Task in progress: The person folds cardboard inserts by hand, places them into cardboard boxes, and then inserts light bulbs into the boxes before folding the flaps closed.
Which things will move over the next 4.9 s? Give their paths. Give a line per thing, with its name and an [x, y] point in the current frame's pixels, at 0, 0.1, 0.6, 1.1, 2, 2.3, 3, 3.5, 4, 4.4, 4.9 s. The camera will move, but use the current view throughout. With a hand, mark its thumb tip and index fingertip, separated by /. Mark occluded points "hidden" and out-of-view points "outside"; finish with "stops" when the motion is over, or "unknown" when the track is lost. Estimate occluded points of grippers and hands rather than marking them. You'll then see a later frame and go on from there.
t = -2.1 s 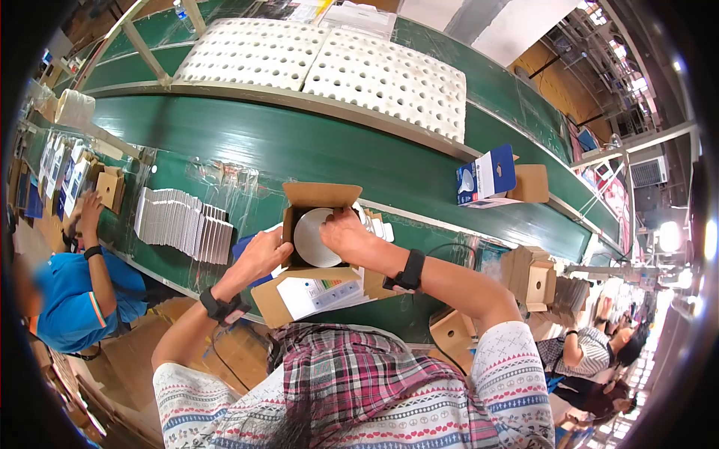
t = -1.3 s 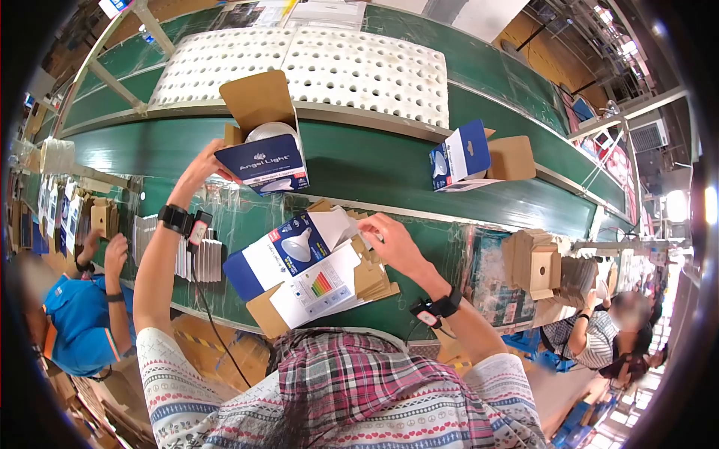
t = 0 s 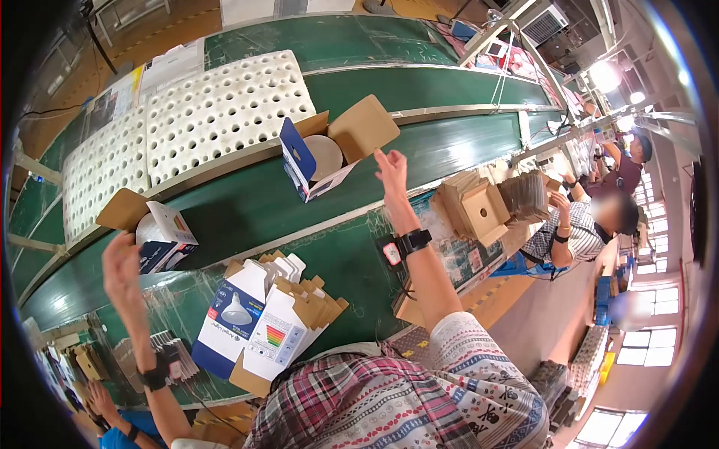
blue and white light bulb box: [320, 157] [320, 157] [306, 159] [238, 208] [155, 304] stops
left hand: [132, 255]/[125, 236] [180, 232]/[176, 208] [266, 192]/[245, 151] [229, 287]/[223, 269] [203, 358]/[185, 356] [190, 352]/[184, 357] [199, 342]/[196, 334] [190, 346]/[181, 340] [202, 367]/[186, 360] [193, 361]/[180, 355] [191, 365]/[177, 352]
right hand: [376, 151]/[389, 153] [362, 160]/[380, 161] [329, 170]/[341, 153] [306, 171]/[303, 159] [342, 274]/[336, 263] [332, 303]/[326, 296] [325, 341]/[321, 337] [352, 350]/[346, 343] [349, 359]/[345, 351] [346, 356]/[340, 348] [326, 335]/[325, 332]

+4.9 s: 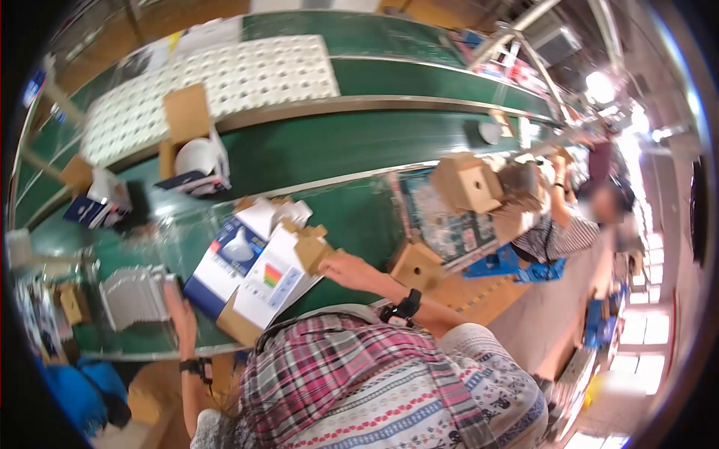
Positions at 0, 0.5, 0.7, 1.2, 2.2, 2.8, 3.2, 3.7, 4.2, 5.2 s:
blue and white light bulb box: [249, 269] [251, 263] [249, 264] [250, 266] [248, 288] [256, 285] [252, 283] [248, 282] stops
stack of brown cardboard inserts: [417, 269] [417, 269] [417, 269] [417, 269] [417, 269] [417, 269] [406, 275] [487, 203] [472, 186] [422, 194]
white light bulb with cardboard insert: [492, 130] [492, 130] [492, 130] [492, 130] [492, 130] [492, 130] [492, 130] [492, 130] [492, 130] [443, 93]
left hand: [181, 302]/[169, 285] [248, 297]/[220, 262] [246, 297]/[219, 263] unknown
right hand: [325, 272]/[323, 271] [271, 217]/[270, 205] [273, 222]/[274, 208] [288, 249]/[291, 234] [299, 267]/[289, 264] [390, 245]/[386, 227] [420, 266]/[425, 255] [506, 197]/[502, 189] [490, 177]/[496, 167] [466, 99]/[465, 98]

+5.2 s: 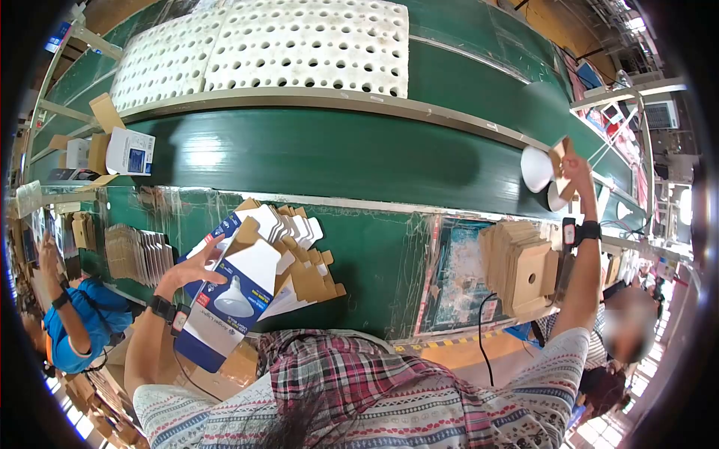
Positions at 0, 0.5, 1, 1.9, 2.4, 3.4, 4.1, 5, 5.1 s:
blue and white light bulb box: [230, 294] [239, 294] [240, 303] [249, 304] [247, 307] [230, 283] [246, 278] stops
white light bulb with cardboard insert: [545, 169] [313, 208] [289, 235] hidden hidden hidden [232, 277] hidden hidden
left hand: [225, 285]/[222, 238] [222, 291]/[229, 242] [220, 300]/[239, 249] [232, 295]/[240, 248] [231, 296]/[242, 251] [201, 263]/[217, 232] [199, 310]/[213, 230] [209, 290]/[232, 229] [211, 290]/[232, 229]
right hand: [564, 162]/[563, 159] [350, 187]/[341, 181] [315, 211]/[308, 210] [285, 254]/[283, 255] [280, 276]/[277, 265] [290, 216]/[295, 202] [260, 264]/[261, 252] [244, 291]/[240, 279] [241, 292]/[239, 282]

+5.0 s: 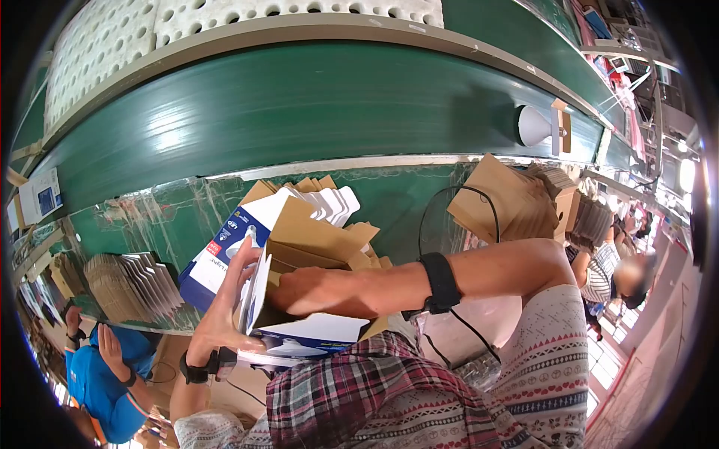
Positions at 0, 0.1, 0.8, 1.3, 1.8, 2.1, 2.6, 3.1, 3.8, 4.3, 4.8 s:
blue and white light bulb box: [303, 303] [305, 304] [258, 303] [268, 317] [278, 301] [279, 301] [282, 302] [278, 297] [295, 281] [304, 277] [299, 268]
left hand: [270, 356]/[252, 240] [271, 353]/[253, 239] [209, 317]/[216, 254] [221, 301]/[231, 255] [258, 268]/[268, 256] [261, 261]/[265, 266] [269, 257]/[269, 255] [270, 277]/[264, 251] [294, 284]/[281, 246] [296, 287]/[285, 275] [294, 278]/[288, 253]
right hand: [302, 323]/[290, 307] [299, 326]/[289, 311] [358, 216]/[341, 192] [319, 296]/[300, 280] [311, 246]/[307, 240] [306, 253]/[301, 248] [304, 255]/[308, 262] [301, 270]/[300, 255] [303, 270]/[303, 266] [306, 271]/[313, 265] [319, 303]/[313, 261]

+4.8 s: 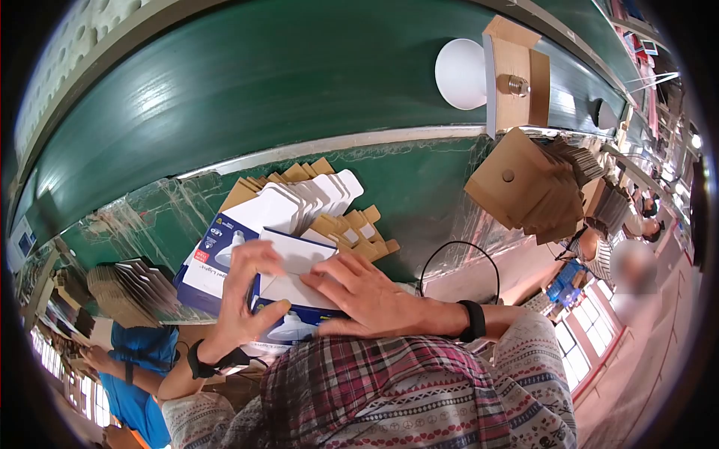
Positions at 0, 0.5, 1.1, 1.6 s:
blue and white light bulb box: [294, 292] [287, 337] [282, 373] [128, 220]
white light bulb with cardboard insert: hidden hidden [285, 374] [128, 227]
left hand: [290, 308]/[279, 275] [248, 384]/[223, 344] outside unknown
right hand: [321, 326]/[310, 279] [322, 317]/[315, 283] [325, 244]/[309, 236] [195, 118]/[210, 110]

